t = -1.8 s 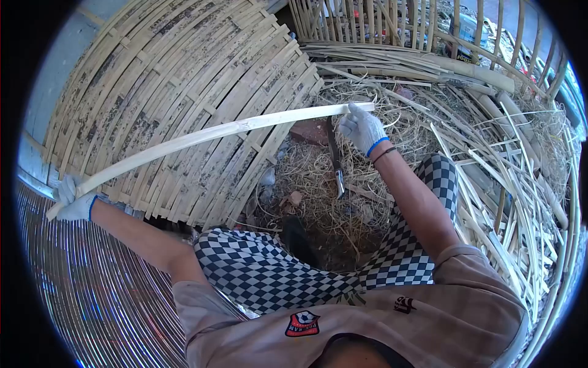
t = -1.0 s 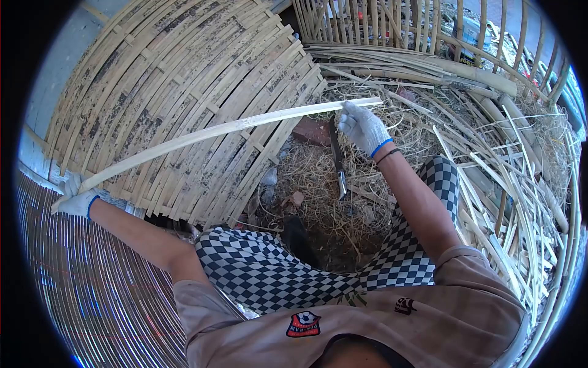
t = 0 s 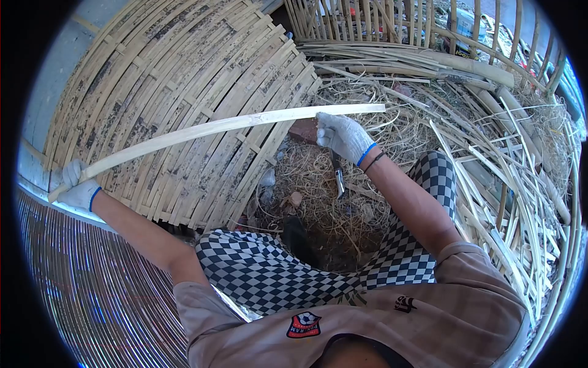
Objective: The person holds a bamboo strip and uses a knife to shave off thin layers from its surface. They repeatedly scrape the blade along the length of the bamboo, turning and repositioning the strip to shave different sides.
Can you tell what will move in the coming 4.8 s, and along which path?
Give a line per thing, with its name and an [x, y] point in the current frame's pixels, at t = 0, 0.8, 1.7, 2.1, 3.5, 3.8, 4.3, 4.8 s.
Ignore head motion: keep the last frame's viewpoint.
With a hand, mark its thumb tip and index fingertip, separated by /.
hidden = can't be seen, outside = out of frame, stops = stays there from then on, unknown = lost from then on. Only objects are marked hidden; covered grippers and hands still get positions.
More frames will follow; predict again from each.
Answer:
long pale bamboo strip: [215, 127] [207, 130] [205, 129] [203, 131] [258, 112] [291, 112] [215, 31] [179, 76]
long dark-bladed knife: [335, 162] [335, 162] [335, 162] [335, 162] [335, 162] [335, 162] [335, 162] [331, 150]
left hand: [52, 189]/[61, 175] [57, 222]/[59, 197] [57, 224]/[60, 204] [56, 223]/[58, 202] [117, 93]/[123, 91] [285, 124]/[281, 107] [217, 41]/[220, 47] [136, 47]/[147, 44]
right hand: [323, 115]/[318, 116] [370, 97]/[383, 98] [345, 92]/[340, 92] [350, 92]/[347, 98] [360, 84]/[346, 89] [357, 83]/[340, 89] [336, 118]/[336, 121] [332, 181]/[341, 174]

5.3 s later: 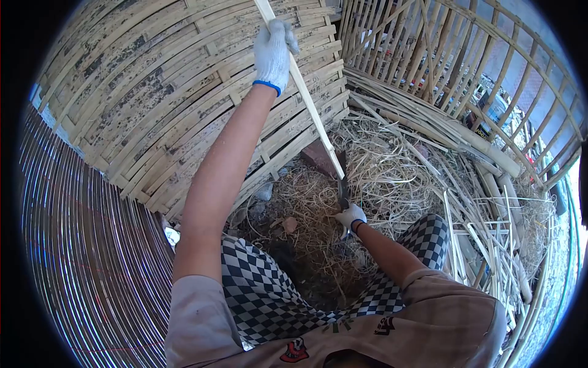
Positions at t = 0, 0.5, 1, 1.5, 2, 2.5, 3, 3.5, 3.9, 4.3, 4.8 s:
long pale bamboo strip: [293, 66] [279, 71] [289, 87] [294, 75] [283, 64] [302, 78] [221, 96] [223, 116] [241, 113] stops
long dark-bladed knife: [344, 191] [354, 184] [354, 165] [368, 183] [353, 163] [344, 133] [307, 137] [321, 148] [314, 135] [308, 127] [303, 122]
left hand: [277, 20]/[289, 27] [254, 21]/[265, 27] [262, 33]/[278, 44] [266, 13]/[284, 29] outside/[266, 2] [289, 6]/[297, 30] [243, 76]/[262, 105] [235, 93]/[259, 129] [249, 91]/[280, 126] stops
right hand: [338, 214]/[347, 212] [350, 202]/[353, 198] [350, 186]/[355, 181] [363, 168]/[367, 174] [354, 168]/[353, 174] [339, 168]/[341, 165] [322, 185]/[328, 174] [324, 186]/[330, 180] [325, 181]/[330, 174] [323, 176]/[329, 169] [319, 175]/[325, 165]

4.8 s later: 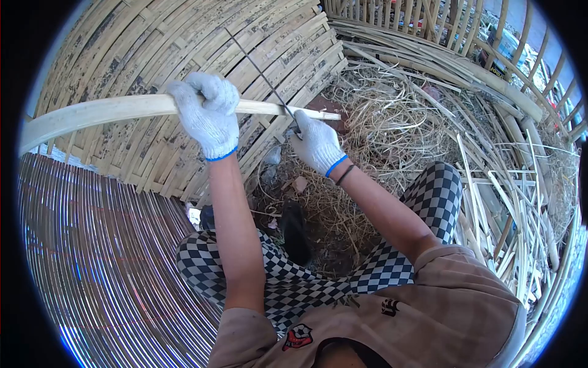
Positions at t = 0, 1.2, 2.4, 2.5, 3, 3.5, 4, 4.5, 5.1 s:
long pale bamboo strip: [165, 104] [178, 100] [262, 28] [251, 32] [254, 37] [245, 46] [246, 50] [243, 55] [242, 55]
long dark-bladed knife: [269, 86] [269, 92] [316, 97] [317, 94] [321, 105] [328, 115] [335, 121] [339, 125] [345, 140]
left hand: [166, 84]/[206, 102] [176, 77]/[215, 98] outside outside/[226, 2] outside/[231, 9] outside/[215, 20] outside/[214, 26] [189, 2]/[209, 31] [188, 2]/[209, 28]
right hand: [294, 135]/[300, 124] [306, 131]/[307, 121] [328, 136]/[332, 130] [324, 134]/[329, 127] [329, 141]/[333, 135] [336, 147]/[339, 142] [338, 153]/[341, 149] [339, 159]/[344, 156] [343, 166]/[349, 164]

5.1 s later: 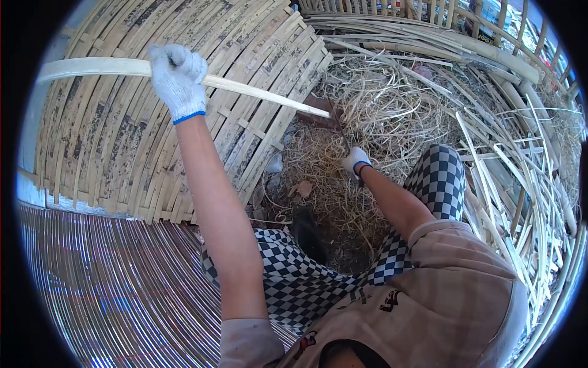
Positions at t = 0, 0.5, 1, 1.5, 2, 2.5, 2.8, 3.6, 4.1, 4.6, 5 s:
long pale bamboo strip: [211, 81] [222, 83] [224, 77] [222, 77] [221, 82] [218, 84] [207, 96] [209, 94] [196, 86] [211, 80] [210, 80]
long dark-bladed knife: [342, 133] [268, 93] [265, 89] [268, 89] [278, 92] [280, 98] [315, 119] [299, 116] [335, 129] [300, 100] [267, 92]
left hand: [149, 47]/[175, 65] [151, 48]/[168, 51] [161, 39]/[183, 50] [165, 35]/[180, 52] [152, 47]/[173, 52] [146, 56]/[167, 55] [142, 69]/[159, 72] [142, 67]/[160, 71] [125, 83]/[165, 73] [139, 57]/[169, 71] unknown
right hand: [344, 160]/[350, 157] [298, 134]/[300, 125] [296, 131]/[297, 121] [298, 131]/[299, 120] [299, 134]/[300, 129] [307, 138]/[309, 134] [327, 149]/[331, 147] [323, 155]/[326, 148] [337, 156]/[340, 153] [313, 141]/[315, 138] [291, 135]/[297, 126]

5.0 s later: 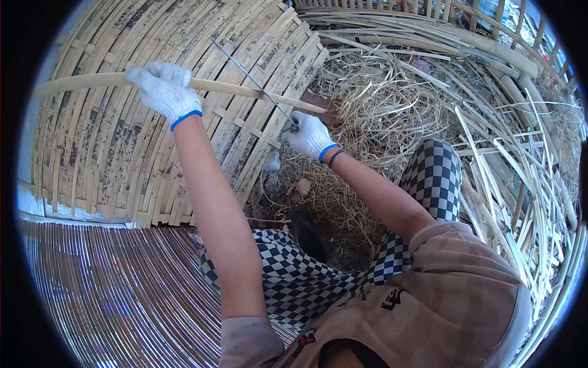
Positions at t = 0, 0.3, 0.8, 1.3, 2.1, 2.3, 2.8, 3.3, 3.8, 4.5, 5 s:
long pale bamboo strip: [199, 81] [199, 81] [196, 83] [191, 97] [182, 130] [181, 132] [182, 131] [184, 121] stops
long dark-bladed knife: [260, 89] [325, 121] [340, 129] [288, 104] [327, 126] [327, 128] [310, 125] [314, 123] [303, 124] [295, 126] [302, 132]
right hand: [286, 132]/[291, 122] [326, 156]/[328, 152] [341, 160]/[343, 158] [312, 140]/[317, 132] [328, 147]/[332, 151] [323, 152]/[326, 152] [312, 153]/[315, 153] [320, 151]/[321, 150] [307, 151]/[310, 151] [301, 152]/[305, 153] [295, 155]/[298, 155]

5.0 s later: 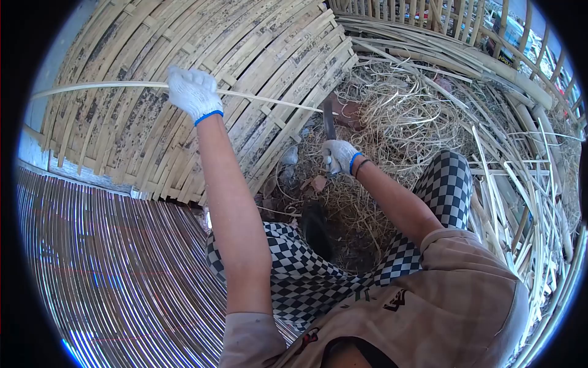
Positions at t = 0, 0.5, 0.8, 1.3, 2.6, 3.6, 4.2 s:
long pale bamboo strip: [221, 91] [223, 94] [220, 87] [235, 72] [233, 86] [254, 62] [253, 71]
long dark-bladed knife: [329, 127] [329, 124] [340, 112] [352, 107] [348, 123] [311, 85] [298, 81]
left hand: [173, 67]/[182, 89] [172, 68]/[184, 92] [165, 59]/[189, 65] [176, 41]/[201, 51] [172, 63]/[192, 80] [196, 37]/[220, 47] [173, 53]/[215, 64]
right hand: [319, 148]/[322, 149] [322, 143]/[323, 149] [335, 130]/[337, 137] [345, 125]/[345, 131] [348, 140]/[350, 135] [325, 125]/[328, 116] [317, 123]/[318, 112]

